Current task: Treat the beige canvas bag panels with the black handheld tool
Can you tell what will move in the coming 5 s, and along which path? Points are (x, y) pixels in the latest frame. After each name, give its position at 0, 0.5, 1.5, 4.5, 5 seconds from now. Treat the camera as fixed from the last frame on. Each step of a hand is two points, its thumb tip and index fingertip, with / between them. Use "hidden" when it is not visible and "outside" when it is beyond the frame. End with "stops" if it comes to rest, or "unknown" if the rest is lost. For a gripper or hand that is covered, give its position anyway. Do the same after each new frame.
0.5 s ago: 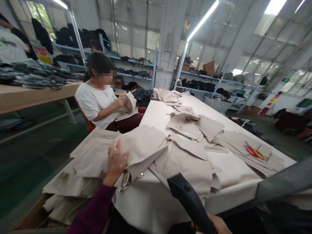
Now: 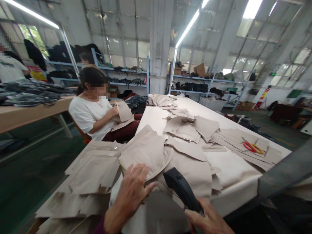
black handheld trimmer tool: (181, 189) (175, 176) (165, 154) (146, 196) (180, 189)
beige canvas bag panel: (144, 154) (133, 161) (128, 165) hidden (143, 157)
left hand: (152, 180)/(150, 168) (141, 161)/(143, 161) (132, 169)/(132, 167) unknown

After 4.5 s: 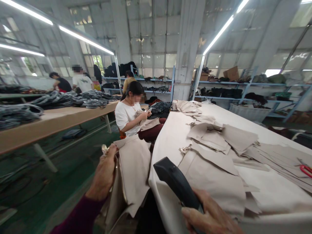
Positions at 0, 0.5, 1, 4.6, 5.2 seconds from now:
black handheld trimmer tool: (176, 183) (206, 189) (233, 195) (218, 185) (204, 167)
beige canvas bag panel: hidden (166, 156) (163, 165) (170, 127) (170, 127)

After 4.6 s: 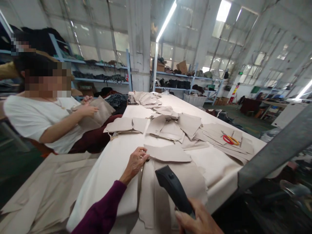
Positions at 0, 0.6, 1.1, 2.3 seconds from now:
black handheld trimmer tool: (174, 189) (159, 174) (156, 172) (190, 193)
beige canvas bag panel: (168, 175) (163, 178) (164, 174) (168, 182)
left hand: (149, 154)/(148, 159) (142, 154)/(142, 163) (142, 154)/(143, 162) (150, 163)/(148, 163)
right hand: (174, 209)/(174, 202) (156, 180)/(158, 189) (153, 175)/(157, 187) (190, 214)/(192, 222)

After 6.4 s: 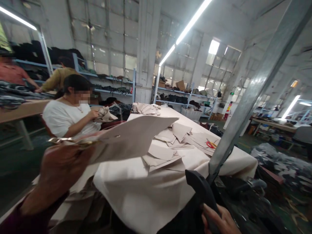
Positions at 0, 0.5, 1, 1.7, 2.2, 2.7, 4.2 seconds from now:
black handheld trimmer tool: (202, 192) hidden hidden (167, 176) (148, 184) (143, 178) (172, 153)
beige canvas bag panel: (122, 143) (139, 159) (137, 157) stops
left hand: (96, 147)/(105, 145) (127, 179)/(138, 170) (125, 179)/(136, 169) (126, 179)/(136, 169) (123, 178)/(133, 171) (117, 175)/(126, 168) (118, 176)/(123, 171)

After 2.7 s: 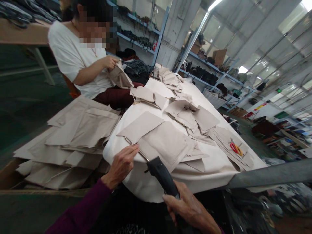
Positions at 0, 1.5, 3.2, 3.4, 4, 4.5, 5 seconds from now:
black handheld trimmer tool: (164, 177) (206, 156) hidden hidden (165, 148) (178, 151) (167, 161)
beige canvas bag panel: (156, 138) (155, 139) (163, 139) (163, 136) (163, 151) (160, 165) (164, 170)
left hand: (131, 154)/(142, 150) (132, 155)/(138, 151) (142, 138)/(143, 134) (142, 141)/(144, 136) (150, 150)/(151, 140) (149, 157)/(152, 141) (150, 162)/(154, 145)
right hand: (166, 197)/(167, 199) (203, 155)/(201, 163) unknown

